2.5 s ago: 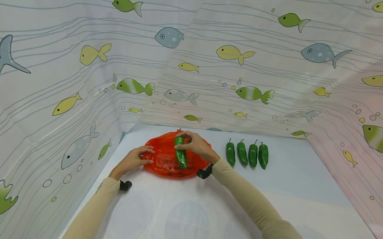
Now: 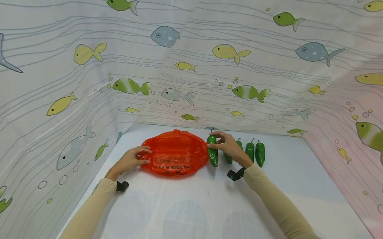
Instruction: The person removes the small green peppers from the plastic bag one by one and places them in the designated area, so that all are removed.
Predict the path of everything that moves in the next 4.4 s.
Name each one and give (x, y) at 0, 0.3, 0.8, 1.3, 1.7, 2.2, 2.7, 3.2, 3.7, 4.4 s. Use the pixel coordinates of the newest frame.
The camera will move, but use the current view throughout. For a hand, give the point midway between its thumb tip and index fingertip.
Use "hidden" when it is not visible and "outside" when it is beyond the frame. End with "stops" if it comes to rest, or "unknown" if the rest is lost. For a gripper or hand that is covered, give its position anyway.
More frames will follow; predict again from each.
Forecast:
small green pepper: (212, 151) (217, 152) (226, 152) (234, 153) (241, 153) (251, 152) (261, 154) (270, 155) stops
right hand: (205, 141) (211, 142) (220, 142) (229, 143) (236, 143) (246, 141) (257, 143) (266, 145) stops

